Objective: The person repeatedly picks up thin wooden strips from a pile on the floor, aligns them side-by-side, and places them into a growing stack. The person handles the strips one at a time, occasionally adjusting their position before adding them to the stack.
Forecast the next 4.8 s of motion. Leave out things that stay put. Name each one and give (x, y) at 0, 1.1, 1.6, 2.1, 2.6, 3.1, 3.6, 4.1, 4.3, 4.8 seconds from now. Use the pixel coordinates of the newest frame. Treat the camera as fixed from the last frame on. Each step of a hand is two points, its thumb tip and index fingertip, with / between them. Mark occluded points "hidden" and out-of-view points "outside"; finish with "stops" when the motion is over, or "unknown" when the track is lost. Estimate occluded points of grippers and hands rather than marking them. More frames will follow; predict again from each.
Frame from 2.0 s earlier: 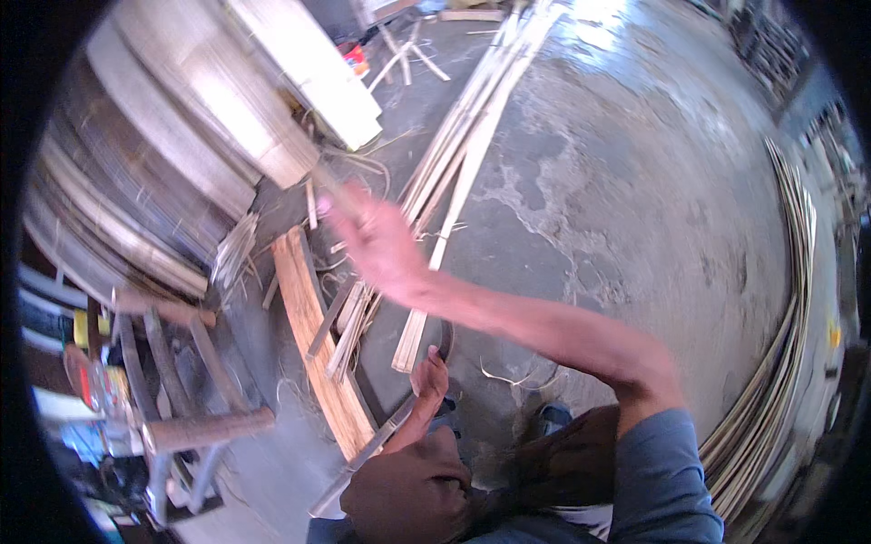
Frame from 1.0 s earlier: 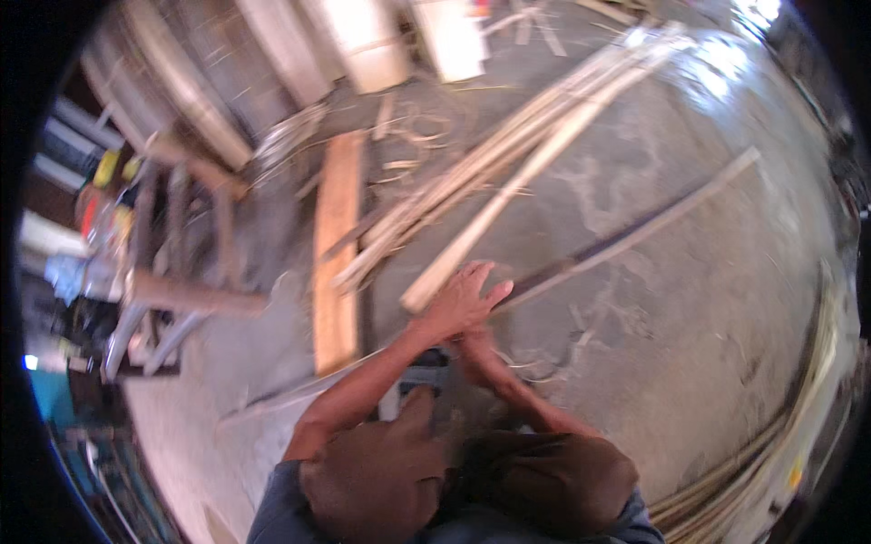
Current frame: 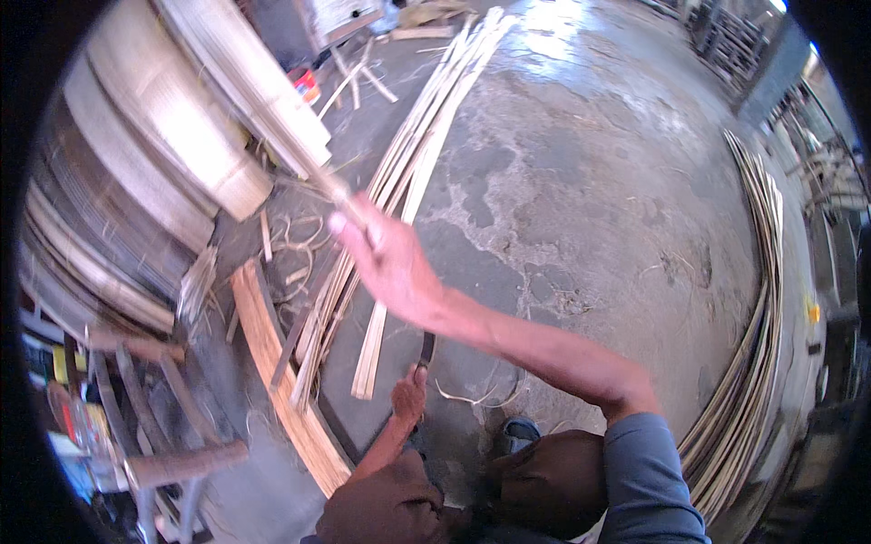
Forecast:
dark-faced bamboo strip: (427, 347) (460, 370) (454, 356) (412, 367) (431, 325) (460, 314) (512, 259) (518, 198) (521, 190) (548, 210)
left hand: (425, 370)/(418, 368) (439, 395)/(438, 416) (451, 390)/(447, 391) (446, 393)/(445, 395) (419, 372)/(415, 371) (448, 336)/(453, 356) (424, 381)/(419, 370) (497, 263)/(511, 280) (490, 214)/(490, 211) (400, 433)/(387, 413)
right hand: (361, 207)/(367, 212) (556, 220)/(522, 233) (421, 216)/(428, 246) (262, 356)/(283, 358) (395, 209)/(393, 223) (496, 317)/(481, 325) (510, 255)/(510, 259) (435, 402)/(427, 372) (421, 375)/(413, 352) (537, 199)/(543, 194)

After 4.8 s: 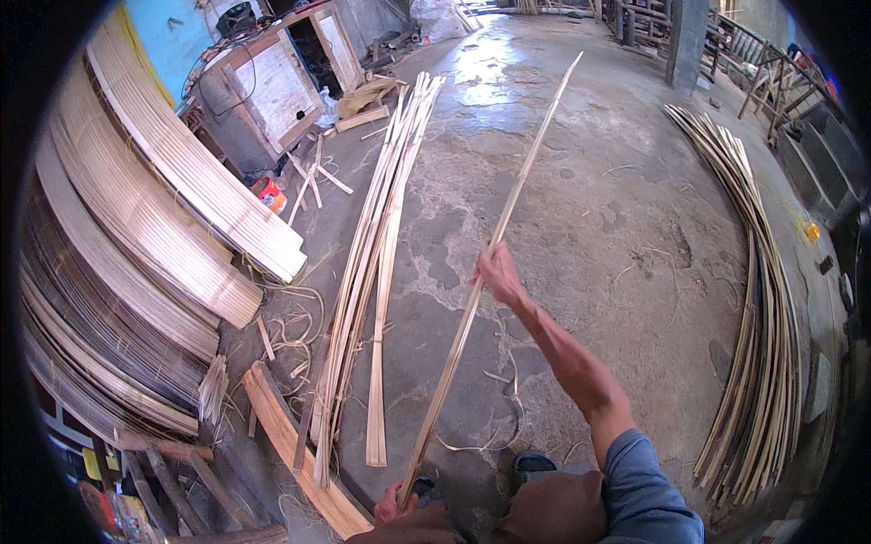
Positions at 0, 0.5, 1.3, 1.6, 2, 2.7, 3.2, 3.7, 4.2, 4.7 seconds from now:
dark-faced bamboo strip: (490, 256) (515, 254) (512, 290) (505, 303) (493, 307) (479, 322) (479, 321) (483, 319) (488, 330) (489, 334)
pale bamboo strip: hidden hidden hidden hidden hidden (494, 314) (502, 326) (506, 321) (508, 331) (520, 336)
left hand: (416, 492)/(401, 477) (486, 357)/(496, 367) (479, 424)/(478, 421) (456, 422)/(450, 413) (485, 355)/(472, 342) (475, 362)/(467, 355) (479, 366)/(478, 360) (480, 372)/(481, 364) (483, 385)/(485, 377) (485, 385)/(488, 379)
right hand: (479, 250)/(484, 243) (515, 376)/(502, 387) (513, 341)/(499, 350) (491, 359)/(476, 361) (464, 392)/(451, 399) (463, 397)/(452, 405) (483, 401)/(475, 402) (452, 433)/(448, 437) (452, 444)/(445, 451) (459, 443)/(456, 449)

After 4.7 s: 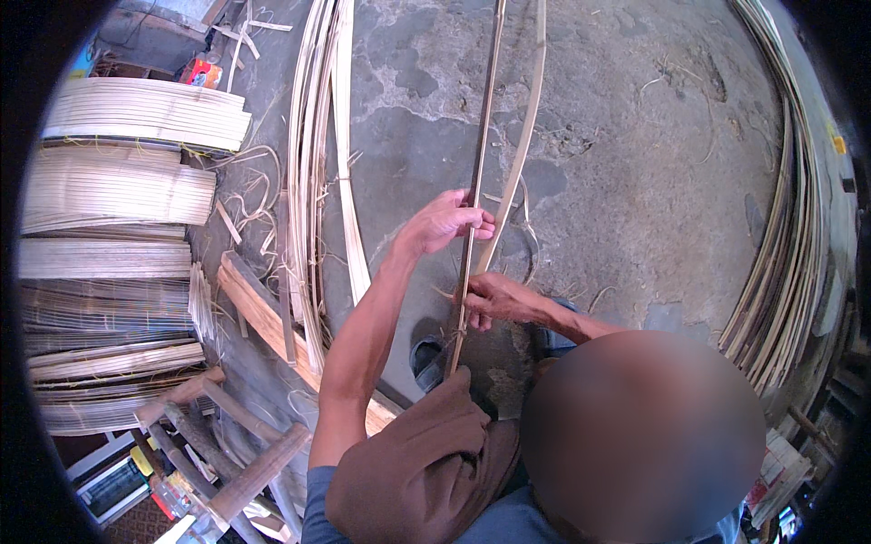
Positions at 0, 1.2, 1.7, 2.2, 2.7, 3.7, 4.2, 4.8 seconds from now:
dark-faced bamboo strip: (480, 150) (488, 148) (477, 151) (483, 147) (480, 134) (486, 107) (510, 90) (490, 99)
pale bamboo strip: (523, 150) (532, 148) (503, 150) (498, 146) (493, 134) hidden hidden hidden
left hand: (483, 217)/(487, 209) (495, 219)/(484, 223) (479, 205)/(471, 210) (486, 195)/(467, 205) (437, 305)/(450, 315) (460, 272)/(467, 293) (476, 261)/(486, 272) (478, 259)/(479, 251)
right hand: (459, 299)/(457, 306) (475, 296)/(477, 292) (487, 313)/(483, 311) (471, 315)/(468, 308) (454, 289)/(467, 304) (496, 256)/(503, 259) (519, 225)/(527, 225) (497, 234)/(495, 218)

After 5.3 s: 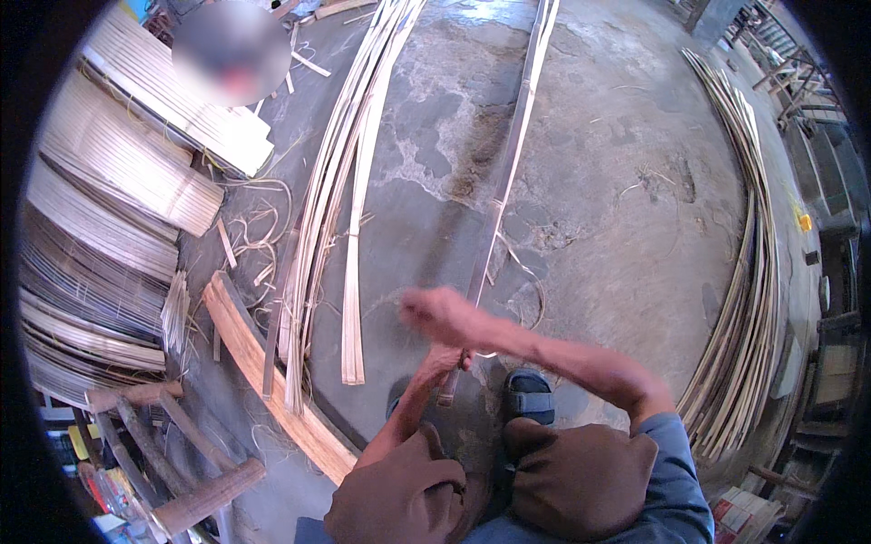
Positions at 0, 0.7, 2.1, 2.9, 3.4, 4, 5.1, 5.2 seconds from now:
dark-faced bamboo strip: (505, 180) (507, 180) (617, 184) (630, 170) (549, 143) (515, 160) (503, 164) (504, 167)
curled bamboo shaving: (539, 313) (493, 307) hidden hidden hidden hidden hidden hidden
left hand: (476, 331)/(478, 340) (471, 319)/(473, 331) (373, 370)/(369, 370) (478, 357)/(476, 354) (492, 385)/(494, 380) (489, 312)/(475, 296) (476, 304)/(466, 307) (479, 300)/(464, 304)
right hand: (416, 314)/(419, 307) (481, 320)/(477, 319) (591, 308)/(583, 316) (596, 310)/(586, 314) (524, 274)/(515, 280) (493, 286)/(481, 292) (475, 318)/(464, 328) (475, 320)/(466, 329)

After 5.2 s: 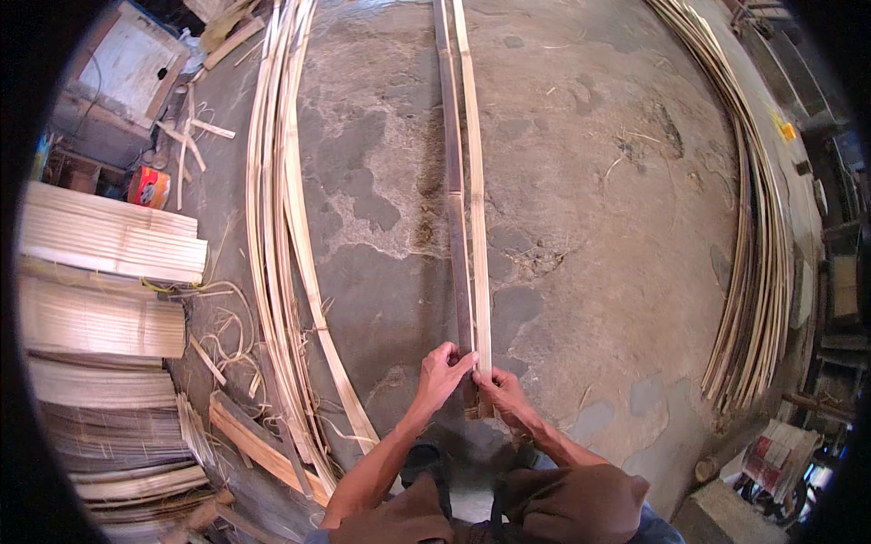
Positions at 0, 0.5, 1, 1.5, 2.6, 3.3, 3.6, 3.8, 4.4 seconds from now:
dark-faced bamboo strip: (455, 188) (496, 189) (446, 219) (438, 234) (455, 382) (443, 319) (441, 343) (447, 331) (420, 271)
pale bamboo strip: (476, 188) (531, 185) (516, 291) stops
pale bamboo strip: hidden hidden hidden hidden hidden hidden hidden (459, 320) (450, 284)
left hand: (473, 356)/(460, 360) (473, 353)/(460, 357) (478, 352)/(465, 348) (475, 350)/(463, 348) (470, 357)/(458, 350) (473, 360)/(459, 350) (467, 358)/(451, 343) (466, 352)/(448, 341) (459, 344)/(455, 341)
right hand: (476, 373)/(470, 382) (502, 360)/(497, 363) (481, 374)/(475, 381) (482, 373)/(474, 380) (474, 384)/(463, 390) (479, 383)/(475, 389) (474, 385)/(470, 390) (475, 383)/(471, 385) (487, 373)/(499, 347)

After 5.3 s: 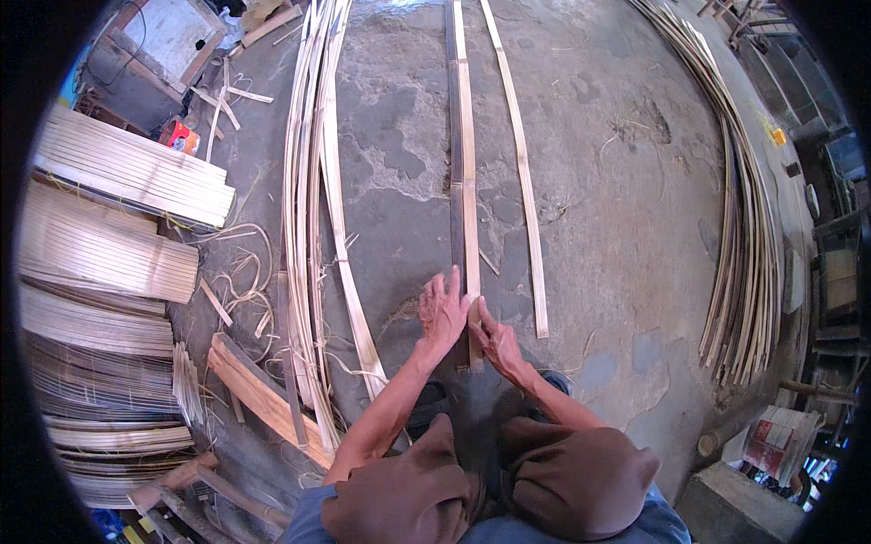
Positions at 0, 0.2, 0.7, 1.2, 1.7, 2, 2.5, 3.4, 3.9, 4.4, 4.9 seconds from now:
pale bamboo strip: (523, 160) (523, 160) (520, 143) (479, 154) (476, 186) (479, 196) (481, 207) (467, 186) stops
tied bundle of bamboo strips: hidden hidden hidden hidden hidden hidden hidden (300, 278) (300, 278) (310, 257) (323, 211)
left hand: (468, 297)/(456, 268) (473, 305)/(468, 275) (475, 305)/(469, 275) (475, 303)/(469, 274) (473, 305)/(472, 274) (474, 304)/(480, 279) (479, 305)/(483, 279) (303, 322)/(292, 313) (333, 396)/(299, 378) (359, 403)/(330, 381) (379, 379)/(381, 363)
right hand: (473, 326)/(482, 298) (502, 312)/(516, 285) (530, 296)/(541, 273) (485, 321)/(495, 295) (486, 326)/(494, 300) (487, 328)/(495, 300) (491, 330)/(495, 300) (536, 314)/(533, 303) (571, 259)/(567, 249) (423, 300)/(421, 292) (333, 261)/(328, 276)

